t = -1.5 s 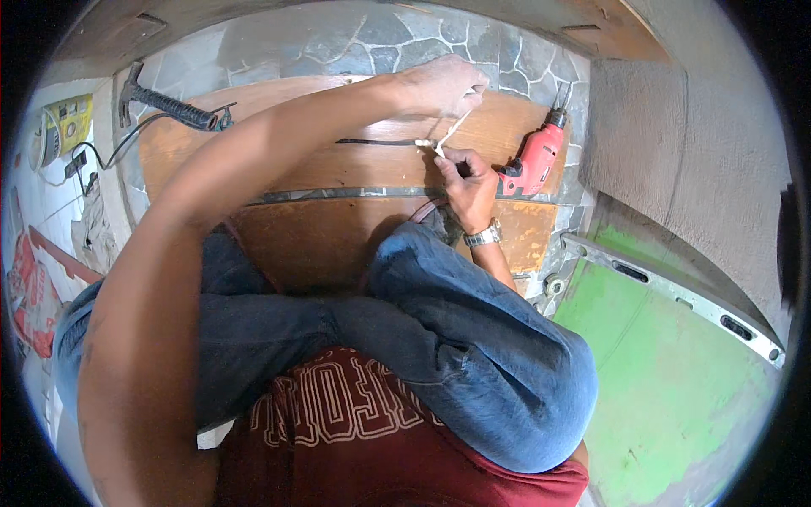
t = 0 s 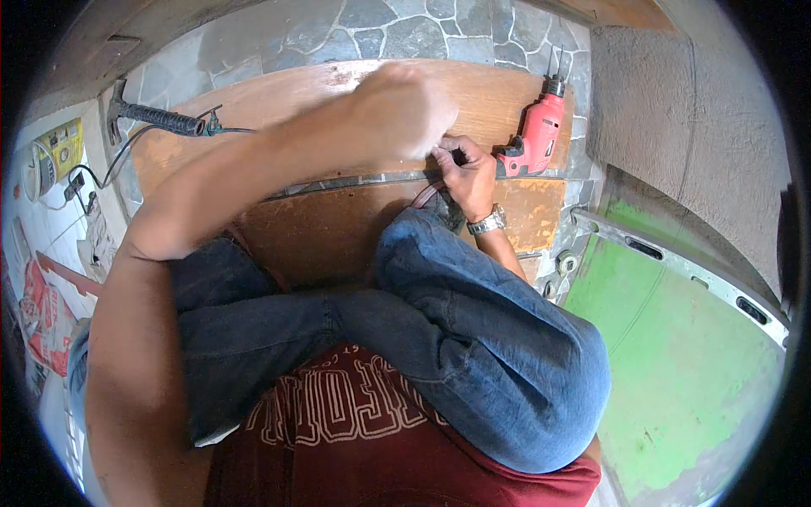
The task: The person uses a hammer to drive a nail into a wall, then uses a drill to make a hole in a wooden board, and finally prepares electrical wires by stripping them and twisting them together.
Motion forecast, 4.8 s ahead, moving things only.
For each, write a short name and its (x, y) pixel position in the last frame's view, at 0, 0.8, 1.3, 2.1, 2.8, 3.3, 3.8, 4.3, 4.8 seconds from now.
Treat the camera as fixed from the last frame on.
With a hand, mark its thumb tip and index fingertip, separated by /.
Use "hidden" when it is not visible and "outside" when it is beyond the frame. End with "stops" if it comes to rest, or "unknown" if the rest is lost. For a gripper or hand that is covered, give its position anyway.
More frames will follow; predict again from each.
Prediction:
black power cord: (243, 131) (343, 127) (343, 137) (280, 135) (367, 135) (354, 130) (340, 122) (336, 137) (370, 138)
strip of white tape: hidden (422, 98) (438, 154) (441, 162) (449, 127) (434, 116) (449, 135) (441, 153) (440, 123)
left hand: (433, 136)/(418, 128) (414, 157)/(418, 138) (429, 167)/(418, 171) (416, 180)/(440, 149) (441, 109)/(438, 97) (407, 75)/(413, 74) (442, 145)/(433, 135) (427, 189)/(420, 178) (453, 86)/(451, 83)
right hand: (438, 151)/(440, 144) (452, 145)/(453, 127) (453, 146)/(457, 134) (452, 155)/(454, 139) (444, 156)/(450, 147) (459, 152)/(458, 141) (462, 143)/(459, 131) (452, 150)/(452, 142) (452, 159)/(452, 140)

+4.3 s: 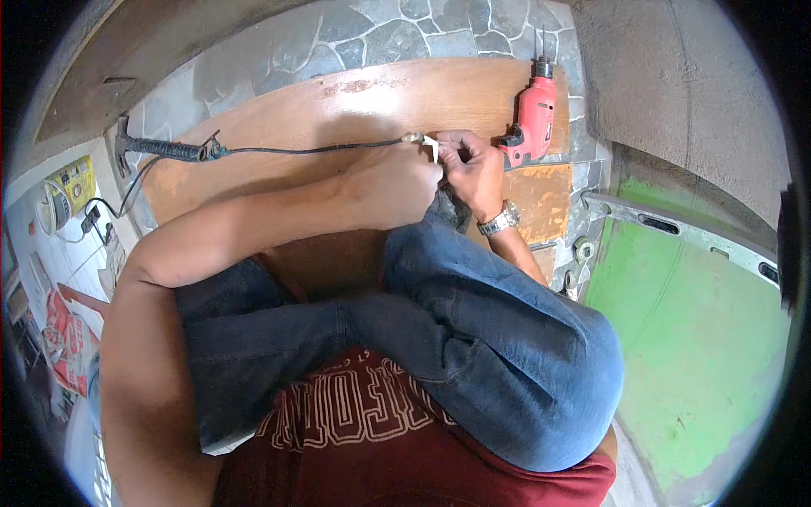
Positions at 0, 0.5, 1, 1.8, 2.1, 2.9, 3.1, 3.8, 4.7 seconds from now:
black power cord: (332, 148) (364, 145) (342, 139) (371, 150) (364, 146) (334, 151) (326, 151) (360, 150) (288, 139)
strip of white tape: (433, 151) (432, 122) (413, 103) (437, 130) (434, 114) (436, 158) (435, 139) (430, 76) (443, 75)
left hand: (423, 188)/(416, 177) (439, 84)/(438, 81) (428, 156)/(430, 124) (440, 114)/(431, 110) (432, 72)/(436, 69) (428, 181)/(418, 181) (459, 159)/(438, 162) (420, 77)/(405, 74) (413, 157)/(412, 143)

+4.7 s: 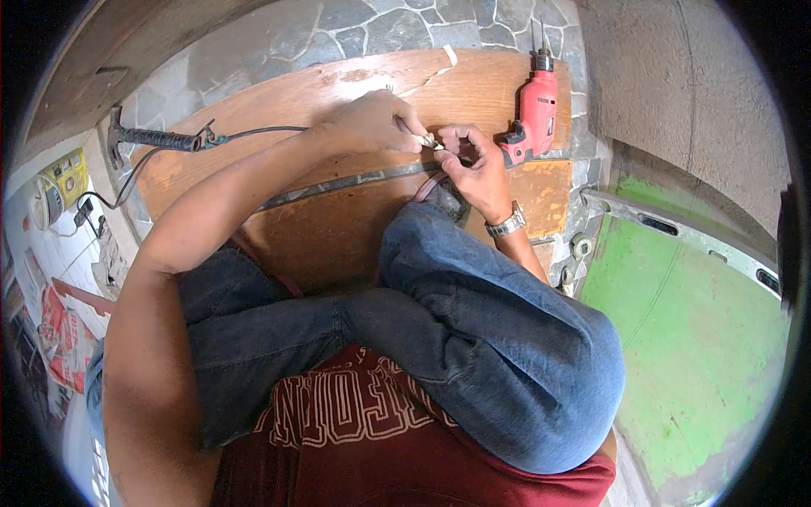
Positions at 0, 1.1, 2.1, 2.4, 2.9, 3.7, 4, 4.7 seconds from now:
black power cord: (285, 128) (268, 135) (307, 123) (277, 137) (262, 137) (261, 139) (264, 141) (379, 138)
strip of white tape: hidden hidden (435, 142) (435, 134) (432, 130) (427, 125) (430, 134) (397, 94)
left hand: (415, 149)/(413, 135) (425, 149)/(416, 139) (419, 145)/(418, 136) (419, 138)/(425, 128) (430, 138)/(429, 132) (431, 104)/(427, 109) (437, 120)/(430, 122) (416, 130)/(415, 137)
right hand: (440, 150)/(444, 141) (445, 141)/(444, 127) (444, 133)/(451, 128) (451, 138)/(457, 137) (449, 140)/(454, 136) (436, 140)/(442, 136) (440, 142)/(447, 144) (433, 139)/(436, 131)

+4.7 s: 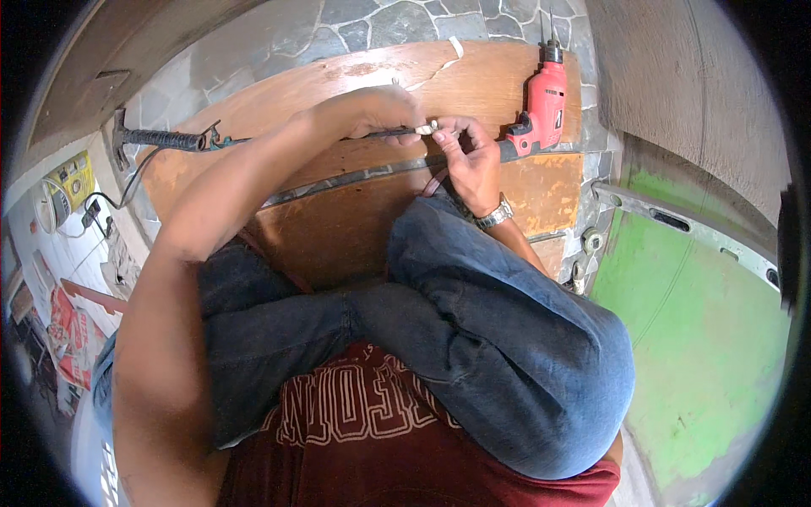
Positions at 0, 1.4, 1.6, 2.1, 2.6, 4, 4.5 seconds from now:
black power cord: (384, 133) (268, 132) (287, 132) (333, 129) (333, 141) (332, 131) (269, 145)
strip of white tape: (400, 87) (377, 39) stops
strip of white tape: hidden (426, 122) (429, 114) (435, 120) (428, 138) (436, 130) (421, 150)
left hand: (422, 124)/(421, 131) (415, 98)/(405, 101) (414, 103)/(414, 105) (432, 127)/(437, 114) (430, 147)/(433, 165) (428, 136)/(430, 128) (410, 155)/(401, 154)
right hand: (439, 133)/(441, 124) (442, 133)/(438, 122) (448, 131)/(442, 120) (449, 125)/(441, 112) (440, 135)/(433, 129) (450, 133)/(442, 125) (440, 151)/(436, 147)

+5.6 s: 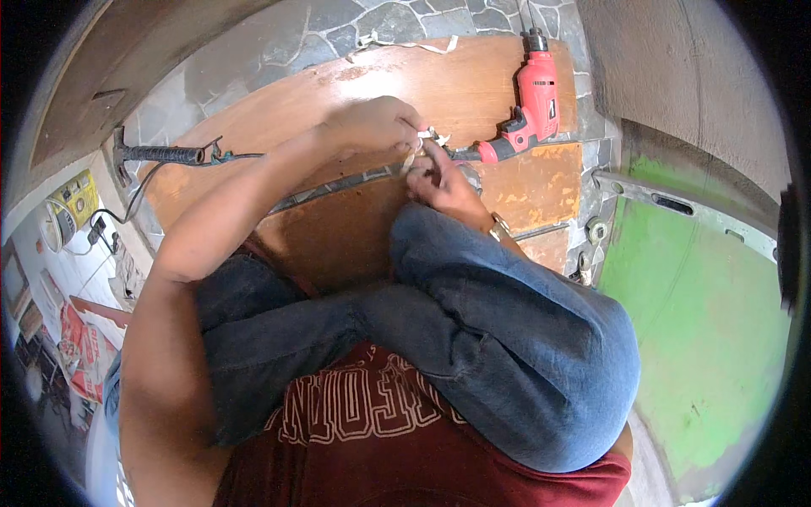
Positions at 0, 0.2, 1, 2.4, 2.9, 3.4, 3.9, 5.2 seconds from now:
black power cord: (251, 155) (242, 159) (285, 143) (252, 158) (262, 157) (291, 148) (236, 158) (262, 165)
strip of white tape: (411, 158) (396, 158) (428, 132) (422, 135) (428, 136) (433, 141) (435, 131) (416, 140)
left hand: (416, 137)/(420, 140) (414, 142)/(419, 147) (405, 133)/(418, 123) (417, 127)/(416, 136) (415, 131)/(413, 125) (413, 131)/(420, 124) (413, 134)/(403, 141) (413, 124)/(397, 127)
right hand: (410, 177)/(407, 154) (408, 152)/(399, 147) (434, 120)/(434, 119) (427, 144)/(431, 161) (442, 115)/(448, 128) (435, 115)/(441, 125) (417, 159)/(410, 150) (440, 144)/(435, 138)

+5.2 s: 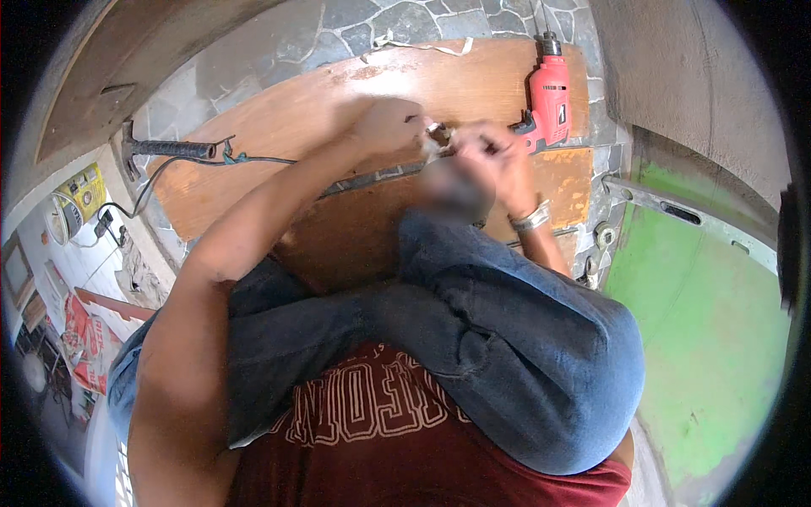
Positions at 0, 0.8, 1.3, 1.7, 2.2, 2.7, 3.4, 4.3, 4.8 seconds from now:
black power cord: (276, 160) (279, 154) (277, 157) (270, 155) (272, 155) (272, 155) (269, 155) (258, 158) (347, 154)
strip of white tape: (435, 142) (456, 73) (467, 37) (468, 45) stops
left hand: (431, 125)/(415, 127) (432, 122)/(433, 111) (437, 130)/(436, 124) (438, 132)/(443, 112) (437, 127)/(444, 117) (436, 124)/(440, 119) (437, 129)/(448, 105) (431, 139)/(459, 101) (424, 138)/(456, 102)
right hand: (459, 148)/(454, 141) (488, 17)/(491, 23) (469, 28)/(471, 27) (477, 57)/(477, 56) (455, 135)/(452, 131) (450, 159)/(441, 140) (450, 129)/(454, 118) (458, 118)/(461, 112) (445, 134)/(444, 123)

